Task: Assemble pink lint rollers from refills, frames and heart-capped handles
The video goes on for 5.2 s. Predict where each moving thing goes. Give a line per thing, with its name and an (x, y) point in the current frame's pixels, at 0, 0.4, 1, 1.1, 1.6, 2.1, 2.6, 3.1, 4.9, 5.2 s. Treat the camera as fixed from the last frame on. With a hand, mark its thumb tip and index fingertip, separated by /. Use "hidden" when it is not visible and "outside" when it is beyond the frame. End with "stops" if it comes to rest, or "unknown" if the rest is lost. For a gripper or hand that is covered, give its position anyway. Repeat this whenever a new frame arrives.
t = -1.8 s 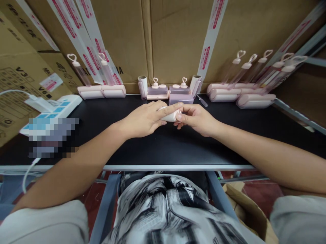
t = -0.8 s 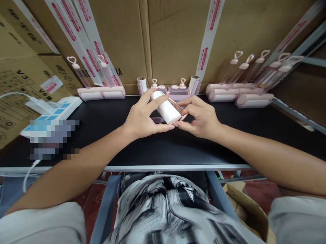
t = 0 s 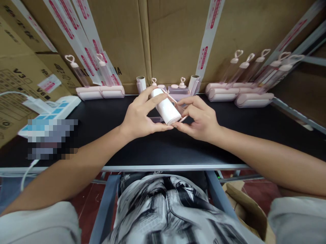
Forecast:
white lint refill roll: (166, 107) (165, 109) (166, 112) (166, 112) (166, 114) (165, 110) (172, 115) (172, 115) hidden (148, 96)
pink roller frame: (175, 106) (174, 108) (175, 110) (175, 110) (175, 111) (175, 108) (179, 115) (179, 116) (148, 99) (154, 104)
heart-capped translucent handle: hidden hidden hidden hidden hidden hidden hidden hidden (167, 113) (172, 117)
left hand: (172, 129)/(168, 96) (168, 125)/(168, 98) (167, 126)/(173, 108) (168, 127)/(173, 109) (167, 126)/(171, 107) (168, 121)/(168, 101) (175, 129)/(178, 109) (177, 131)/(178, 108) (141, 88)/(156, 101) (149, 91)/(158, 103)
right hand: (172, 125)/(182, 122) (172, 122)/(177, 118) (169, 129)/(180, 123) (169, 129)/(180, 124) (169, 128)/(179, 124) (173, 123)/(176, 111) (178, 107)/(164, 104) (178, 106)/(164, 103) (169, 120)/(167, 119) (174, 120)/(170, 114)

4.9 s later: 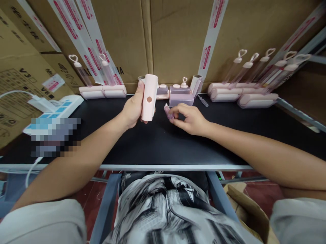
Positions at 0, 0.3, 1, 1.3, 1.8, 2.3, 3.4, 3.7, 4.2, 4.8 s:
white lint refill roll: hidden (150, 95) (156, 104) (157, 104) (157, 102) (160, 106) (158, 103) (159, 91) (168, 109) (167, 110)
pink roller frame: (149, 98) (156, 103) (165, 109) (165, 109) (167, 108) (170, 109) (164, 109) (161, 101) (161, 115) (160, 116)
heart-capped translucent handle: (169, 113) (174, 117) (171, 114) (172, 114) (174, 113) (177, 115) (179, 122) (163, 122) (140, 126) (139, 125)
translucent purple roller cover: (181, 100) (181, 100) (181, 100) (181, 100) (181, 100) (181, 100) (182, 100) (182, 101) (176, 96) (170, 105)
left hand: (143, 87)/(158, 101) (151, 90)/(160, 102) (170, 103)/(163, 111) (171, 110)/(164, 110) (171, 109)/(164, 107) (174, 114)/(164, 108) (157, 119)/(160, 103) (152, 102)/(152, 86) (166, 99)/(157, 98) (163, 98)/(153, 98)
right hand: (171, 120)/(169, 119) (175, 120)/(171, 114) (173, 120)/(167, 112) (173, 119)/(167, 112) (174, 119)/(168, 110) (173, 120)/(168, 112) (184, 104)/(183, 92) (183, 106)/(183, 96) (177, 105)/(178, 105) (173, 111)/(176, 112)

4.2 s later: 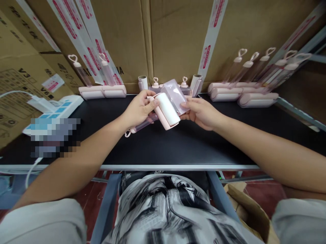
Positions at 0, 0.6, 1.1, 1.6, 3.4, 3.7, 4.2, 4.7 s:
white lint refill roll: (168, 109) (167, 109) (168, 113) (167, 117) hidden (232, 103) stops
pink roller frame: (160, 115) (160, 116) (161, 119) (162, 123) hidden (232, 96) stops
heart-capped translucent handle: (140, 126) (139, 125) (140, 126) (139, 136) hidden (248, 79) stops
translucent purple roller cover: (176, 96) (170, 105) (169, 112) (168, 116) hidden (232, 103) stops
left hand: (166, 99)/(157, 98) (163, 97)/(153, 98) (165, 104)/(158, 102) (167, 108)/(160, 104) (164, 119)/(163, 116) (163, 119)/(162, 117) (160, 119)/(159, 117) (117, 73)/(107, 82)
right hand: (177, 105)/(178, 105) (173, 111)/(176, 112) (167, 125)/(171, 124) (169, 123)/(171, 128) unknown

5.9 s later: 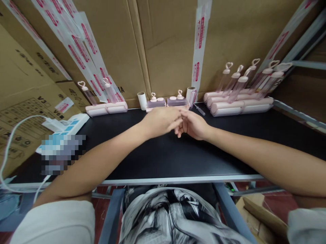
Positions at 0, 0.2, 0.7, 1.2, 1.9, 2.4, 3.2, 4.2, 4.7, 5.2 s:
translucent purple handle tube: (172, 118) (178, 120) (174, 116) (168, 123) (171, 133) (168, 133) (166, 137) (168, 130) (169, 127) (168, 123)
pink heart cap: (153, 97) (153, 96) (153, 94) (160, 118) (159, 133) (158, 133) (157, 137) (156, 130) (153, 128) (154, 124)
white lint refill roll: (142, 101) (142, 101) (142, 101) (142, 101) (142, 101) (142, 101) (142, 101) (142, 101) (143, 101) (140, 94)
left hand: (178, 117)/(175, 118) (165, 98)/(165, 98) (154, 92)/(153, 92) (161, 114)/(154, 115) (165, 136)/(162, 138) (167, 136)/(160, 140) (165, 140)/(161, 144) (160, 132)/(159, 132) (140, 95)/(141, 91) unknown
right hand: (175, 114)/(169, 111) (174, 117)/(171, 114) (175, 123)/(170, 112) (169, 129)/(172, 129) (171, 138)/(169, 132) (170, 138)/(166, 130) (169, 141)/(166, 133) (175, 132)/(172, 129) (172, 130)/(167, 123) (172, 128)/(167, 120)

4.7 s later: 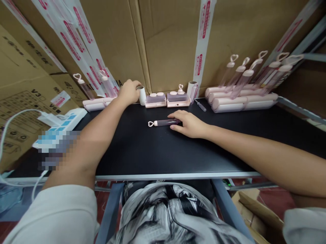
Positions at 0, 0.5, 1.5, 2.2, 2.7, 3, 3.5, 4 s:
white lint refill roll: (142, 96) (139, 88) (142, 96) (184, 95) (175, 106) (174, 108) (192, 96) (197, 95)
right hand: (171, 126)/(167, 119) (171, 124)/(167, 116) (171, 124)/(167, 116) (179, 109)/(180, 94) (175, 119)/(175, 102) (175, 120)/(176, 103) (191, 95)/(197, 88) (181, 107)/(184, 98)

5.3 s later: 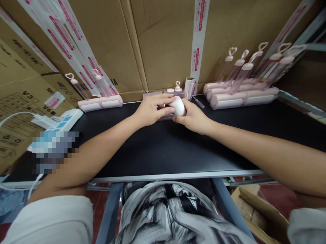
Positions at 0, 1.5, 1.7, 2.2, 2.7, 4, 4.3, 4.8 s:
white lint refill roll: (178, 106) (193, 98) (192, 100) (185, 107) (176, 133) (169, 142) (168, 144) (168, 145)
pink roller frame: (159, 106) (171, 99) (172, 99) (174, 100) (158, 134) (140, 144) (131, 149) (139, 144)
left hand: (177, 111)/(178, 102) (174, 87)/(175, 83) (179, 80)/(177, 83) (183, 87)/(181, 85) (174, 134)/(176, 116) (178, 134)/(170, 123) (178, 136)/(167, 126) (180, 147)/(169, 125)
right hand: (172, 117)/(172, 106) (206, 74)/(177, 92) (198, 76)/(173, 89) (192, 84)/(167, 97) (170, 116)/(168, 130) (169, 117)/(160, 133) (169, 118)/(159, 136) (172, 121)/(165, 149)

